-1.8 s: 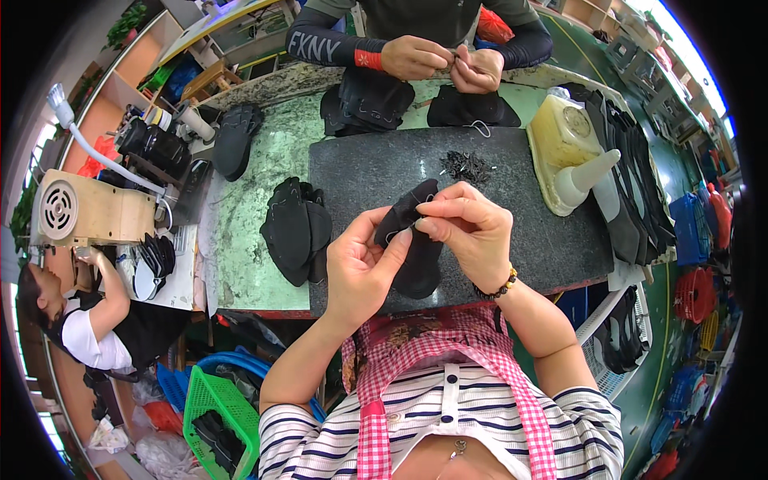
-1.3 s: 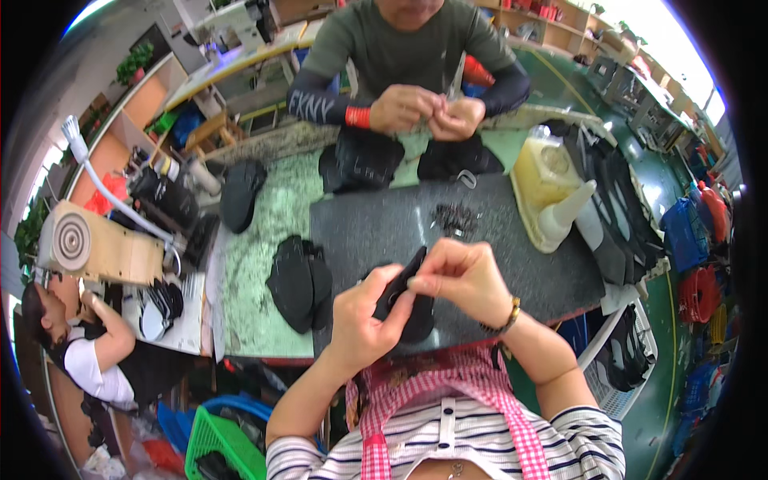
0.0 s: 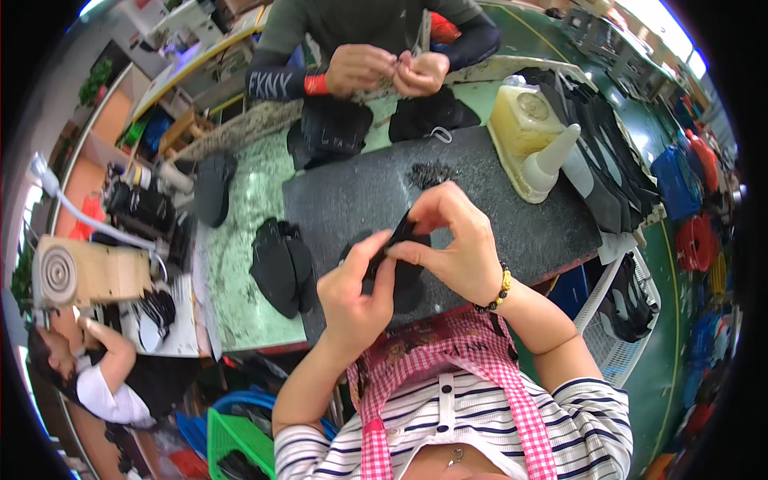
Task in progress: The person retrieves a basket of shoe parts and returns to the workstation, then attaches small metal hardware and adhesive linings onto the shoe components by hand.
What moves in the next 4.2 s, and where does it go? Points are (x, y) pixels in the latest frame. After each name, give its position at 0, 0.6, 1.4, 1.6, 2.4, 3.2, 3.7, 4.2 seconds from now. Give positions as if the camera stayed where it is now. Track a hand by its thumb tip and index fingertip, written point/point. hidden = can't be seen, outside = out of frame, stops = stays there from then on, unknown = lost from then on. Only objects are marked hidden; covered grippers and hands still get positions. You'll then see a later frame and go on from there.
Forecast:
black shoe tongue with white lining: (391, 246) (403, 252) (415, 285) (413, 299) (364, 266) stops
small metal fastener: hidden hidden hidden hidden hidden (407, 302) (391, 293) hidden
left hand: (389, 258)/(385, 234) (390, 277)/(397, 284) (410, 335)/(421, 338) (416, 356)/(420, 350) (419, 285)/(415, 268) (402, 302)/(401, 301) (386, 294)/(394, 286) (268, 268)/(250, 262)
right hand: (402, 247)/(415, 217) (408, 264)/(403, 281) (417, 319)/(407, 310) (415, 331)/(411, 331) (446, 200)/(446, 195) (415, 307)/(414, 297) (397, 304)/(404, 297) (391, 282)/(388, 274)

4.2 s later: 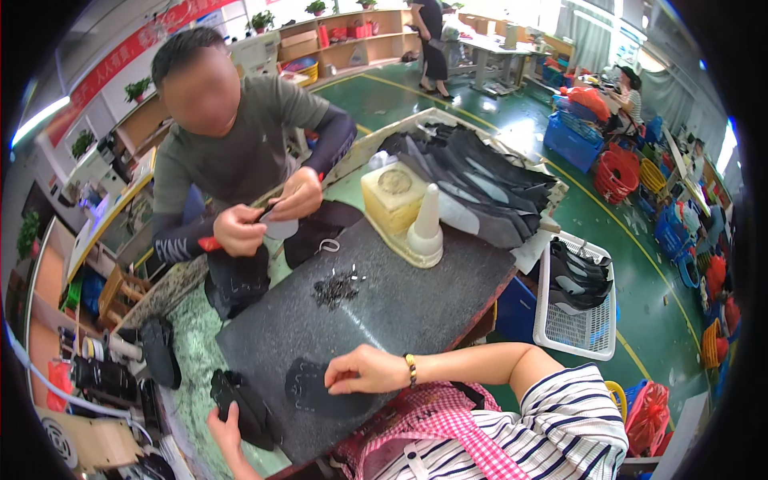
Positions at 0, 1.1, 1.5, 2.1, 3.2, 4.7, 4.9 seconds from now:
black shoe tongue with white lining: (244, 409) (316, 386) (316, 369) (322, 365) (333, 379) (334, 394) (334, 394)
left hand: (234, 405)/(217, 404) (314, 388)/(307, 372) (323, 388)/(313, 368) (330, 386)/(314, 370) (333, 410)/(334, 406) (288, 381)/(274, 373) (306, 380)/(295, 371)
right hand: (336, 389)/(332, 383) (338, 389)/(325, 379) (333, 384)/(323, 369) (332, 376)/(328, 365) (336, 388)/(346, 402) (347, 298)/(345, 288) (328, 315)/(330, 304)

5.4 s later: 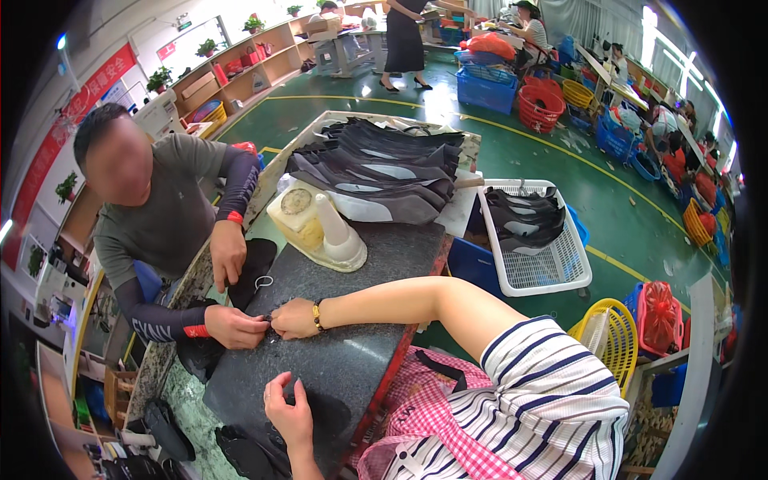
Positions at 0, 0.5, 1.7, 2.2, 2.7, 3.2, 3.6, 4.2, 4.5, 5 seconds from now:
black shoe tongue with white lining: (246, 454) (246, 454) (246, 454) (258, 453) (243, 423) (269, 398) (283, 407) (265, 406) (286, 413) (314, 410)
small metal fastener: hidden hidden (284, 419) (275, 388) (256, 425) (275, 401) hidden hidden hidden hidden
left hand: (297, 385)/(287, 378) (278, 377)/(276, 374) (278, 425)/(278, 416) (247, 451)/(242, 464) (257, 423)/(230, 409) (285, 399)/(269, 400) (290, 414)/(275, 412) (280, 427)/(282, 421) (303, 432)/(303, 428) (315, 430)/(316, 425)
right hand: (287, 342)/(285, 334) (280, 361)/(285, 354) (294, 414)/(287, 417) (282, 387)/(271, 383) (268, 423)/(257, 417) (280, 398)/(271, 393) (287, 411)/(267, 391) (274, 403)/(289, 417) (298, 411)/(302, 421) (313, 405)/(313, 417)

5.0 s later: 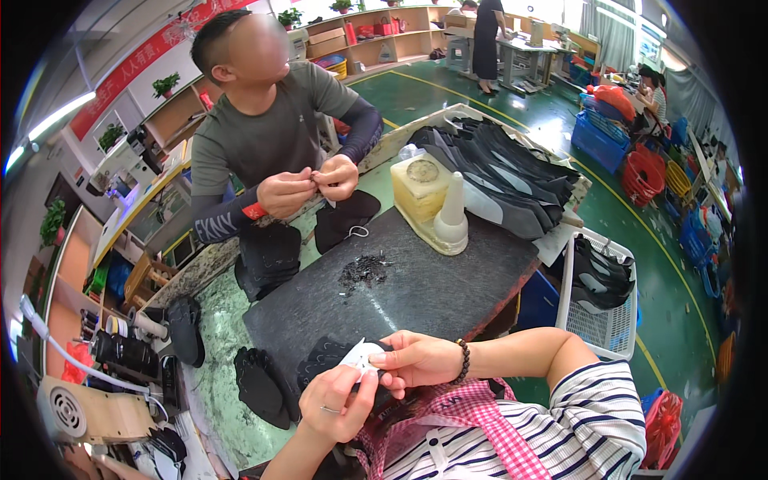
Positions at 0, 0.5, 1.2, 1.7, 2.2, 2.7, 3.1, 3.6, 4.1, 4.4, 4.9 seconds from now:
black shoe tongue with white lining: (364, 364) (370, 357) (337, 369) stops
black shoe tongue with white lining: (260, 386) (260, 386) (260, 386) (260, 386) (260, 386) (260, 386) (260, 386) (260, 386) (260, 386) (253, 385) (332, 345)
small metal fastener: hidden hidden hidden hidden hidden (365, 376) (371, 379) (379, 383) (359, 344) (359, 344) (350, 345)
left hand: (364, 382)/(372, 375) (378, 376)/(384, 374) (329, 379)/(324, 376) (313, 370)/(309, 365) (315, 364)/(301, 362) (364, 377)/(357, 372) (373, 385)/(380, 384) (367, 384)/(380, 372) (251, 371)/(226, 375) (242, 374)/(225, 375) (340, 353)/(333, 334)
right hand: (376, 357)/(369, 368) (377, 348)/(376, 365) (352, 301)/(359, 307) (348, 300)/(346, 297) (346, 291)/(344, 287) (368, 372)/(368, 374) (387, 384)/(382, 379) (383, 383)/(378, 378) (367, 346)/(359, 340) (368, 345)/(355, 334) (354, 342)/(349, 339)

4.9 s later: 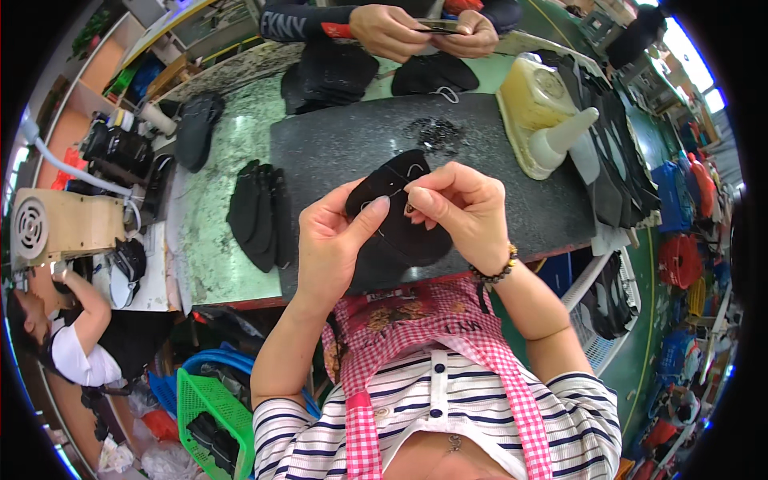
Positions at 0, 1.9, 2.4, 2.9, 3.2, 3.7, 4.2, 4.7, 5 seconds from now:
black shoe tongue with white lining: (388, 192) (480, 258) (504, 260) (492, 265) (440, 273) (389, 238) (370, 219) stops
small metal fastener: hidden hidden hidden hidden hidden hidden (401, 156) (402, 218) hidden
left hand: (389, 208)/(390, 180) (397, 267)/(434, 268) (420, 275)/(450, 268) (428, 287)/(454, 278) (371, 253)/(379, 249) (354, 208)/(352, 191) (398, 166)/(394, 158) (398, 205)/(392, 210) (389, 227)/(391, 232)
right hand: (415, 202)/(409, 195) (437, 250)/(420, 266) (445, 247)/(438, 263) (439, 250)/(435, 272) (435, 227)/(424, 233) (406, 158)/(403, 149) (408, 161)/(405, 147) (409, 231)/(419, 222) (402, 260)/(420, 246)

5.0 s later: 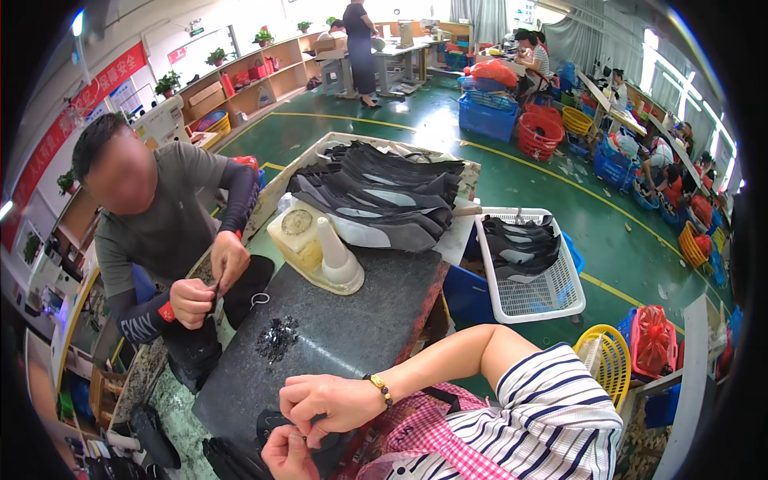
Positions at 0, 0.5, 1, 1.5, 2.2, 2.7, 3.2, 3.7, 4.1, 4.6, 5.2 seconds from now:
black shoe tongue with white lining: (228, 461) (228, 461) (228, 461) (221, 467) (258, 410) (275, 399) (280, 403) (279, 400) (277, 410) (302, 421) (330, 429)
small metal fastener: hidden hidden hidden (293, 398) (270, 395) (285, 393) (288, 396) hidden hidden hidden hidden
left hand: (294, 433)/(301, 432) (290, 443)/(299, 441) (223, 464)/(209, 476) (209, 457)/(201, 459) (272, 414)/(255, 397) (295, 408)/(274, 397) (299, 411)/(280, 402) (299, 407)/(279, 401) (292, 429)/(293, 429) (311, 440)/(313, 440) (360, 449)/(354, 442)
right hand: (318, 444)/(317, 429) (310, 449)/(306, 444) (300, 402)/(298, 398) (296, 396)/(289, 394) (275, 400)/(272, 394) (287, 390)/(285, 388) (291, 392)/(292, 390) (282, 394)/(274, 361) (290, 405)/(306, 422) (310, 425)/(316, 434) (344, 432)/(352, 435)

